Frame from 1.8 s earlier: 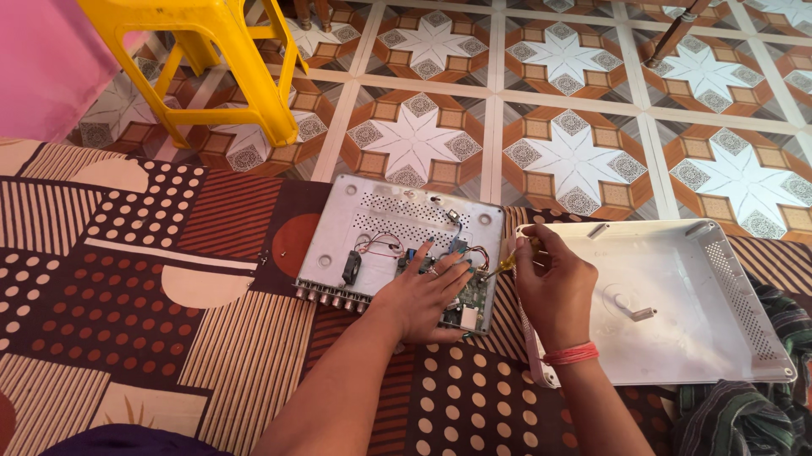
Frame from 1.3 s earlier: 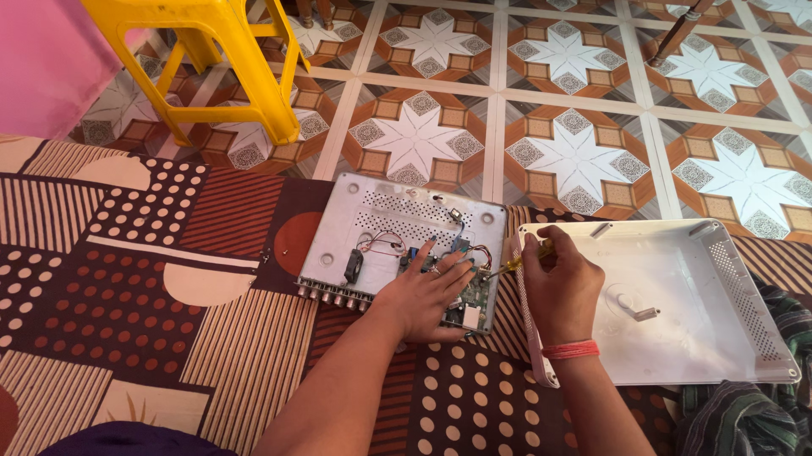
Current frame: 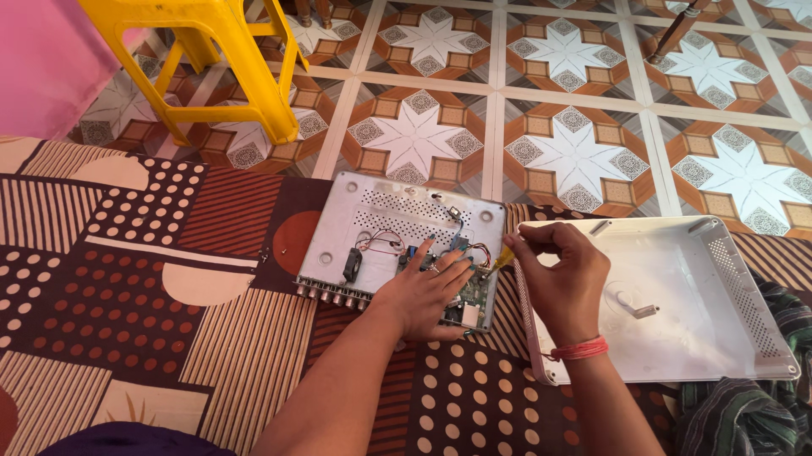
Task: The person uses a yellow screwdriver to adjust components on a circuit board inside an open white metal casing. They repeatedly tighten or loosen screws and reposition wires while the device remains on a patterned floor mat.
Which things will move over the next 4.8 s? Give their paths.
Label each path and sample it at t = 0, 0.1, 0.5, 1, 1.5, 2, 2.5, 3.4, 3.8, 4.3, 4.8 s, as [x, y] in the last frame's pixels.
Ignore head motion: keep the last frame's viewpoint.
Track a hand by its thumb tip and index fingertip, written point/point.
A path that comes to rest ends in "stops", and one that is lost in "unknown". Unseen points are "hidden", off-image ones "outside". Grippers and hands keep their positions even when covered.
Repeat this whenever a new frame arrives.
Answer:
left hand: [465, 334]/[465, 268] [466, 334]/[466, 267] [465, 334]/[467, 267] [466, 336]/[467, 270] [467, 335]/[469, 270] [470, 335]/[470, 269] [469, 334]/[471, 269] [469, 336]/[470, 269] [468, 336]/[469, 270] [483, 325]/[484, 257] [485, 328]/[479, 258]
right hand: [511, 238]/[526, 233] [520, 236]/[530, 226] [523, 233]/[530, 227] [542, 234]/[540, 220] [543, 235]/[539, 215] [527, 239]/[547, 226] [523, 240]/[544, 239] [527, 239]/[542, 222] [531, 239]/[544, 222] [527, 236]/[535, 223] [532, 238]/[536, 219]

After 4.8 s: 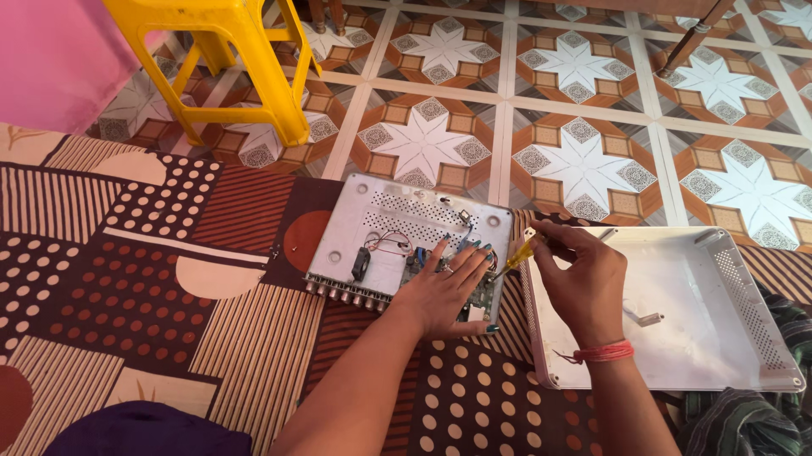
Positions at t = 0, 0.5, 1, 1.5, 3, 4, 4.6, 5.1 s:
yellow screwdriver: [520, 255] [518, 258] [517, 256] [459, 278] [523, 251] stops
right hand: [534, 241]/[538, 222] [527, 239]/[530, 226] [530, 238]/[533, 228] [529, 249]/[521, 242] [527, 246]/[540, 219] [526, 236]/[533, 218] [525, 235]/[534, 222] [540, 234]/[541, 221]

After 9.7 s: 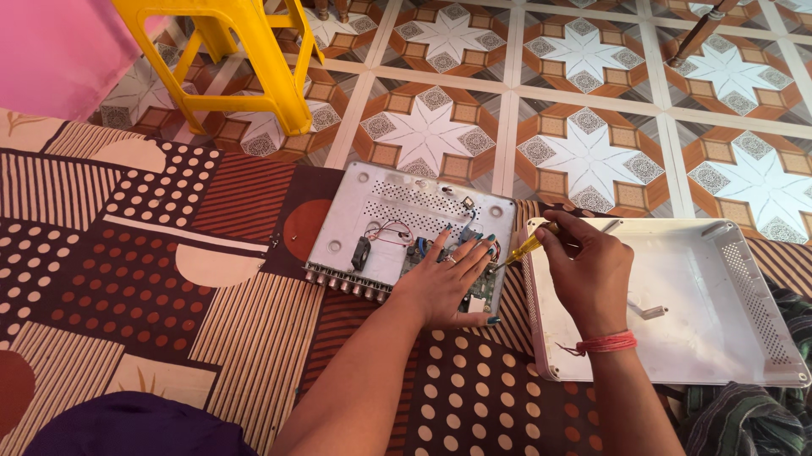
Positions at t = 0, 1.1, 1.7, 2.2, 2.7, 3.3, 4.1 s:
yellow screwdriver: [525, 247] [527, 243] [527, 243] [522, 246] [524, 246] [554, 242] hidden
right hand: [541, 230]/[549, 213] [545, 229]/[550, 213] [549, 227]/[551, 210] [533, 227]/[545, 217] [548, 232]/[541, 223] [589, 213]/[586, 207] [504, 272]/[507, 270]

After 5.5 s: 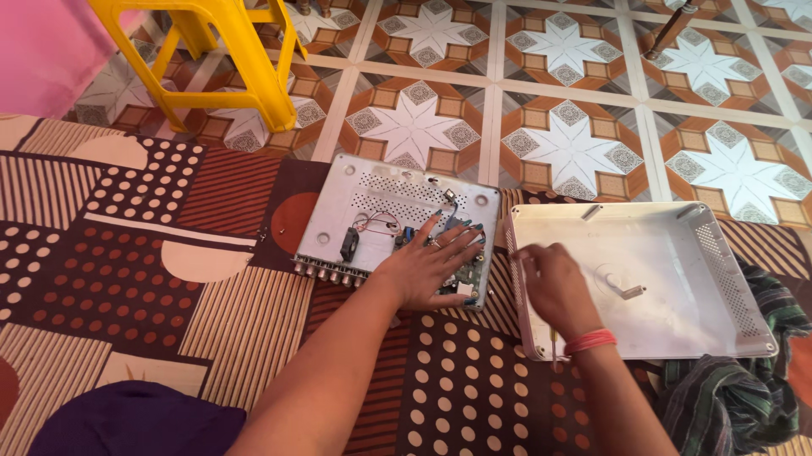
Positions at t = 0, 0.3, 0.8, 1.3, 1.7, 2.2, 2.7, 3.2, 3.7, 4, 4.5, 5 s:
yellow screwdriver: [553, 334] [545, 312] [565, 350] [546, 305] [530, 268] [494, 261] [488, 264] [486, 259] [483, 265] [487, 267] [490, 265] [484, 274]
left hand: [466, 301]/[478, 242] [467, 301]/[477, 242] [466, 300]/[472, 236] [463, 291]/[462, 229] [462, 270]/[462, 221] stops
right hand: [521, 257]/[518, 255] [535, 249]/[523, 245] [478, 307]/[477, 303] [484, 295]/[485, 279] [543, 236]/[543, 231] [497, 239]/[506, 237] [485, 242]/[493, 238] [478, 246]/[484, 212] [478, 251]/[485, 239] [488, 253]/[486, 238] [498, 255]/[488, 230] [479, 244]/[477, 256]

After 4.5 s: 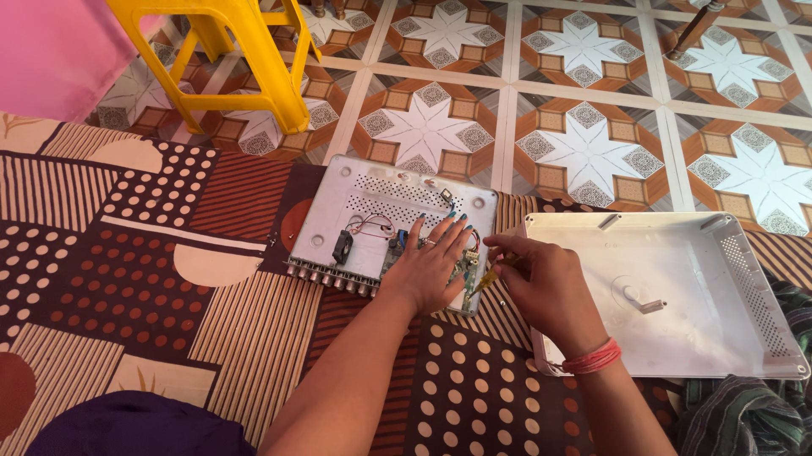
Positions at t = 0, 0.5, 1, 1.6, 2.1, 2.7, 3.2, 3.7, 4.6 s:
right hand: [499, 266]/[488, 239] [478, 254]/[477, 266] [514, 241]/[516, 283] [485, 234]/[503, 251] [483, 257]/[497, 258] [492, 277]/[495, 264] [476, 246]/[483, 256] [528, 237]/[529, 276] [494, 239]/[486, 260]

